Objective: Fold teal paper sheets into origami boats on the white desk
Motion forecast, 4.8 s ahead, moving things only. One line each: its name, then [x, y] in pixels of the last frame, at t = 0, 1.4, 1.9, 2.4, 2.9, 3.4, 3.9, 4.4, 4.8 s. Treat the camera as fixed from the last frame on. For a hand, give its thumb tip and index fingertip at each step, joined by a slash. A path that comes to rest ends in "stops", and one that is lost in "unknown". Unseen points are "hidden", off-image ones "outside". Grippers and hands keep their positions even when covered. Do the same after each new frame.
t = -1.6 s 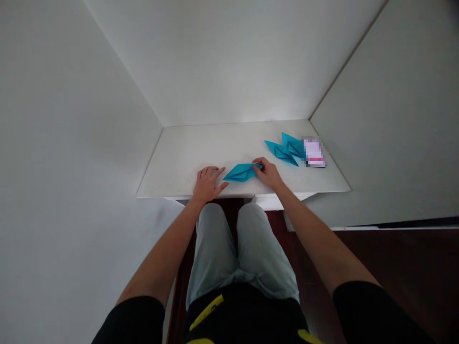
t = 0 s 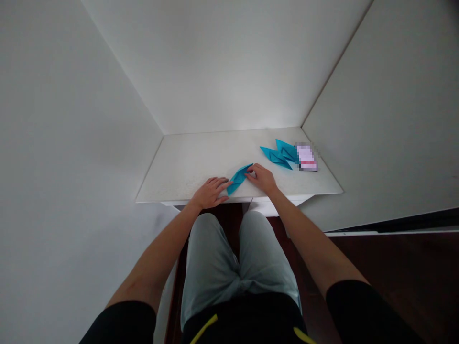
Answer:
teal origami paper boat: [239, 178] [240, 180] [249, 176] [247, 178] [236, 175] [235, 174] [237, 174] [236, 176] [236, 185]
left hand: [228, 197]/[234, 183] [233, 176]/[234, 166] [237, 176]/[235, 172] [241, 177]/[233, 166] [226, 174]/[230, 162] [240, 178]/[234, 169] [231, 172]/[227, 162] [231, 171]/[226, 166] [236, 175]/[233, 170]
right hand: [245, 173]/[245, 173] [242, 179]/[237, 168] [250, 166]/[251, 163] [243, 165]/[245, 165] [244, 165]/[241, 165] [240, 169]/[238, 165] [242, 173]/[237, 163] [240, 179]/[236, 175] [240, 190]/[235, 182]

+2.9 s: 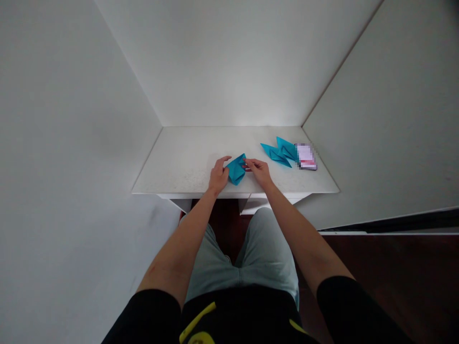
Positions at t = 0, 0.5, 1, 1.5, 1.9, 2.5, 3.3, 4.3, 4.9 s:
teal origami paper boat: [236, 170] [235, 169] [237, 169] [235, 172] [235, 180] [234, 180] [235, 180] [245, 177] [244, 179]
left hand: [225, 169]/[231, 158] [239, 174]/[234, 164] [230, 168]/[228, 157] [231, 166]/[226, 161] [236, 171]/[233, 165] [235, 169]/[232, 166] [235, 169]/[232, 168] [233, 170]/[233, 168] [241, 174]/[235, 170]
right hand: [245, 161]/[242, 161] [241, 164]/[239, 160] [242, 169]/[238, 159] [240, 174]/[236, 171] [239, 186]/[235, 177] [238, 185]/[234, 176] [237, 185]/[235, 177] [254, 179]/[252, 183] [247, 186]/[248, 173]

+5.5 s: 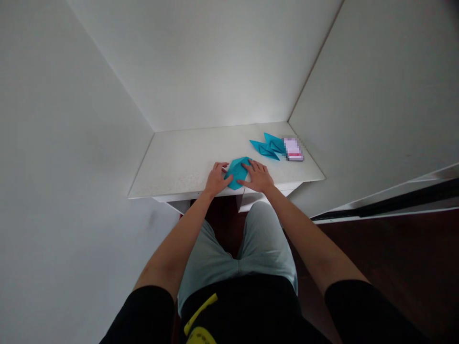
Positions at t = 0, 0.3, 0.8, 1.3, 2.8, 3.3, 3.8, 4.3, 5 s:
teal origami paper boat: [237, 172] [239, 169] [239, 169] [241, 168] [235, 166] [231, 165] [231, 166] [231, 165] [220, 167]
left hand: [231, 176]/[230, 165] [231, 175]/[229, 166] [227, 169]/[229, 164] [234, 163]/[235, 162] [229, 154]/[228, 158] [216, 160]/[214, 152] [230, 172]/[227, 164] [218, 168]/[219, 161] [219, 163]/[203, 157]

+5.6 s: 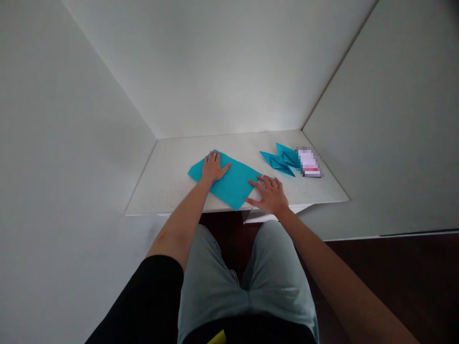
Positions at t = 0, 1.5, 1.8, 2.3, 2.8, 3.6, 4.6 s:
teal origami paper boat: [227, 179] [228, 179] [224, 177] [227, 177] [227, 177] [226, 177] [179, 175]
left hand: [229, 163]/[219, 153] [207, 169]/[198, 159] [243, 179]/[239, 167] [226, 162]/[218, 153] [222, 160]/[216, 150] [234, 161]/[226, 151] [189, 182]/[179, 174]
right hand: [246, 198]/[250, 181] [251, 191]/[250, 180] stops

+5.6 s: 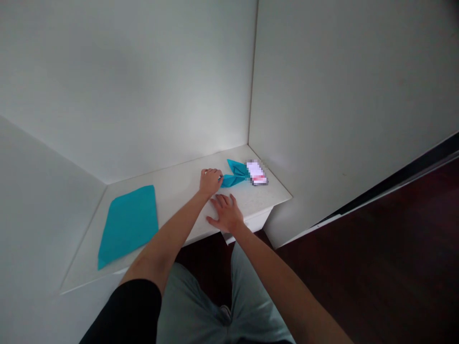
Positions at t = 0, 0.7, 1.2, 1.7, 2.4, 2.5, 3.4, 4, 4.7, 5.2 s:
teal origami paper boat: [231, 181] [190, 207] [194, 210] [202, 206] [202, 204] [201, 204] [196, 208] [191, 192] [194, 196] [191, 201]
left hand: [222, 177]/[222, 178] [187, 211]/[183, 204] [192, 215]/[195, 210] [196, 215]/[197, 215] [199, 216]/[199, 216] [199, 215]/[198, 216] [196, 212]/[192, 210] [182, 198]/[183, 195] [182, 197]/[182, 192] [182, 204]/[182, 195]
right hand: [206, 218]/[211, 200] [209, 212]/[212, 198] [200, 204]/[199, 199] [201, 199]/[207, 198] [198, 192]/[205, 194] [199, 189]/[204, 194] [200, 193]/[205, 197] [205, 189]/[208, 195] [211, 186]/[212, 192] [198, 196]/[205, 196]

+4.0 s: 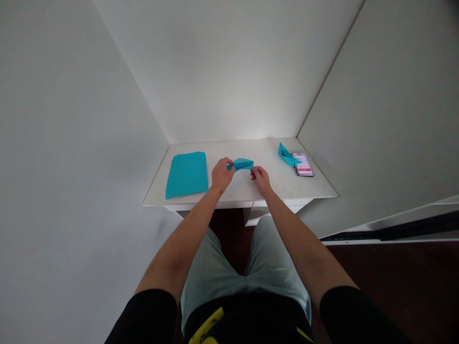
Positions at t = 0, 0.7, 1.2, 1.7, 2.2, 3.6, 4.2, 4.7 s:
teal origami paper boat: [241, 164] [241, 169] [238, 172] [234, 175] [236, 173] [236, 179] stops
left hand: [232, 168]/[233, 165] [230, 168]/[230, 164] [229, 173]/[230, 166] [223, 170]/[226, 173] [226, 175]/[223, 173] [230, 167]/[231, 161] [229, 166]/[228, 165] [230, 165]/[225, 166]
right hand: [253, 165]/[252, 172] [257, 164]/[255, 171] [245, 169]/[248, 172] [242, 176]/[241, 177] [245, 172]/[246, 178] [241, 175]/[241, 177] stops

